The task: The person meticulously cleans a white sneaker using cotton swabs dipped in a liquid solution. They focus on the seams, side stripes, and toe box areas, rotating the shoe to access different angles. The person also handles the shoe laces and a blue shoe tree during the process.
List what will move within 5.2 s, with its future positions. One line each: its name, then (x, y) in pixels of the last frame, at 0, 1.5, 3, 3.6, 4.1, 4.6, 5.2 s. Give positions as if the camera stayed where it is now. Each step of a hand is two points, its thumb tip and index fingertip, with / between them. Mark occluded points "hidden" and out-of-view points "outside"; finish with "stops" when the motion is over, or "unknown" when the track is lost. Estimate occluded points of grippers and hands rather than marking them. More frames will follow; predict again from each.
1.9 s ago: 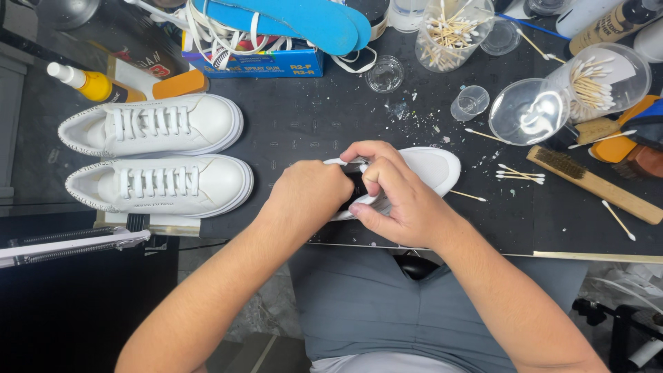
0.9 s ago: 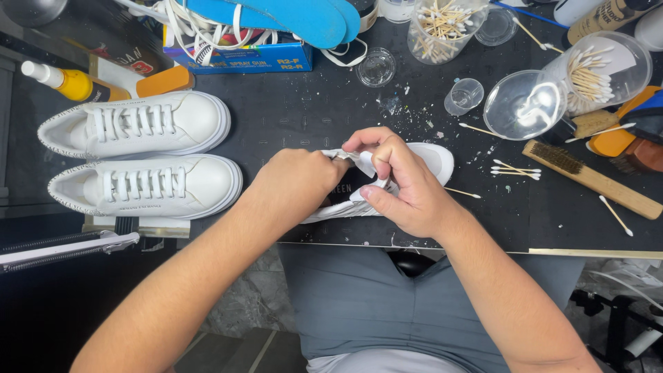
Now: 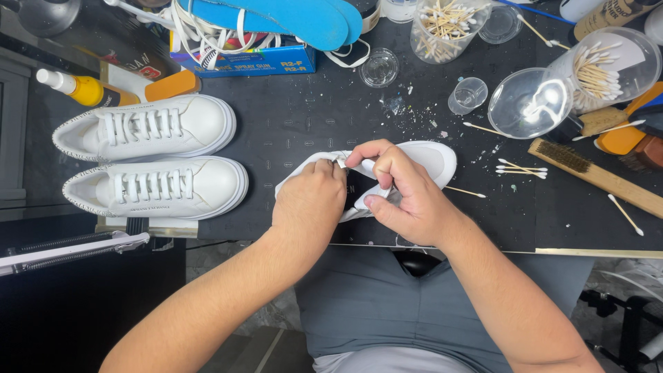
pair of blue insoles: (280, 15) (280, 15) (280, 15) (280, 15) outside outside (128, 34)
tangled white shoelaces: (245, 42) (245, 42) (245, 42) (245, 42) (245, 42) (245, 42) outside
left hand: (324, 197)/(330, 179) (314, 193)/(313, 194) (338, 191)/(321, 176) (288, 155)/(277, 157) (260, 26)/outside outside (174, 26)/(120, 10)
right hand: (369, 201)/(388, 185) (364, 197)/(380, 179) (381, 210)/(382, 179) (399, 204)/(398, 177) (461, 198)/(471, 162) (389, 82)/(388, 53) (333, 8)/(335, 1)

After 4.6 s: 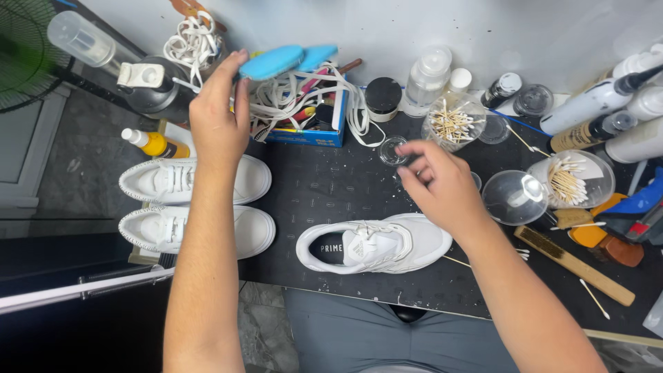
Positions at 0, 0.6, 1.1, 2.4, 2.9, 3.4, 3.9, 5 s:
pair of blue insoles: (285, 60) (206, 132) (223, 98) (325, 133) stops
tangled white shoelaces: (309, 98) (307, 102) (354, 156) (416, 229) (401, 257) (309, 248) (258, 222) (220, 235)
left hand: (242, 78)/(241, 55) (234, 115)/(195, 102) (221, 91)/(199, 73) (392, 285)/(379, 256) (352, 268)/(350, 243) (224, 233)/(229, 222) (96, 221)/(103, 213) (22, 221)/(54, 242)
right hand: (403, 176)/(404, 153) (360, 106)/(362, 100) (423, 221)/(419, 216) (414, 274)/(397, 255) (407, 262)/(412, 220) (388, 234)/(372, 222) (388, 171)/(383, 172) (337, 208)/(327, 199)

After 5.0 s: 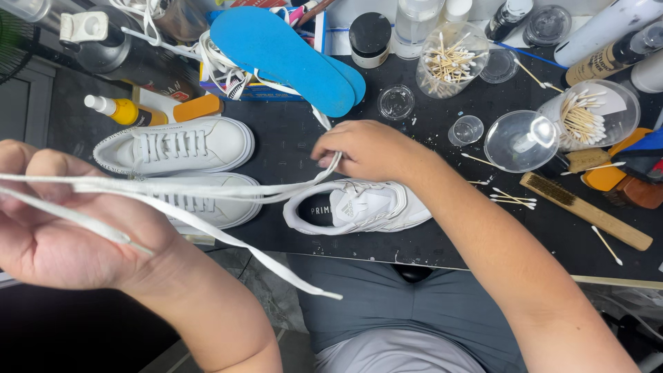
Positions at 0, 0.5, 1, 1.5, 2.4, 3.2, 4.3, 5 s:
pair of blue insoles: (287, 59) (287, 59) (275, 41) (268, 38) (302, 8) (289, 8) (293, 14) (293, 14)
tangled white shoelaces: (192, 199) (352, 147) (246, 113) (134, 191) (209, 201) (320, 158) (300, 161) (300, 161)
folded white shoelace: hidden hidden hidden (232, 53) (232, 53) (232, 53) (317, 57) (364, 44)
left hand: outside/(12, 218) (341, 146)/(347, 93) (201, 86)/(221, 95) (12, 179)/(72, 187) (169, 155)/(169, 182) (321, 134)/(313, 139) (310, 67)/(309, 56) (274, 62)/(265, 48)
right hand: (325, 164)/(313, 155) (351, 142)/(354, 142) (336, 88)/(311, 33) (335, 44)/(325, 5) (338, 32)/outside (335, 44)/outside (294, 93)/(271, 43) (414, 32)/(391, 32)

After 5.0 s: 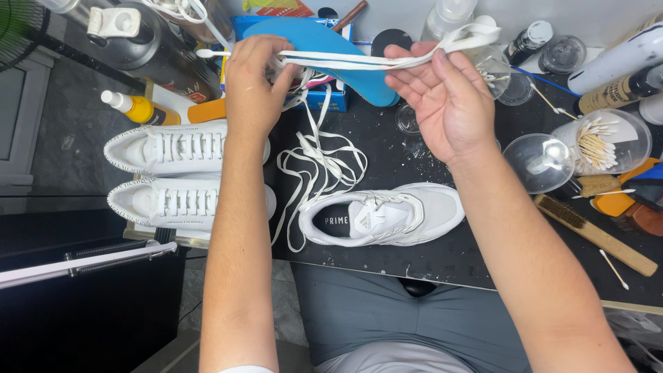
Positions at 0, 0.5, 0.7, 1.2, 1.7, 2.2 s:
pair of blue insoles: (319, 54) (313, 48) (310, 45) (330, 32) (350, 26) (350, 26)
tangled white shoelaces: (319, 171) (319, 171) (319, 171) (325, 161) (313, 141) (293, 41)
folded white shoelace: (388, 59) (313, 90) (279, 81) (279, 87) (274, 85) (272, 38)
left hand: (293, 68)/(286, 53) (249, 58)/(248, 40) (233, 56)/(223, 40) (341, 145)/(288, 129) (310, 128)/(306, 116) (258, 8)/outside
right hand: (442, 53)/(419, 50) (369, 124)/(380, 65) (375, 90)/(368, 56) (386, 44)/(389, 14) (393, 74)/(412, 15) (458, 167)/(475, 132)

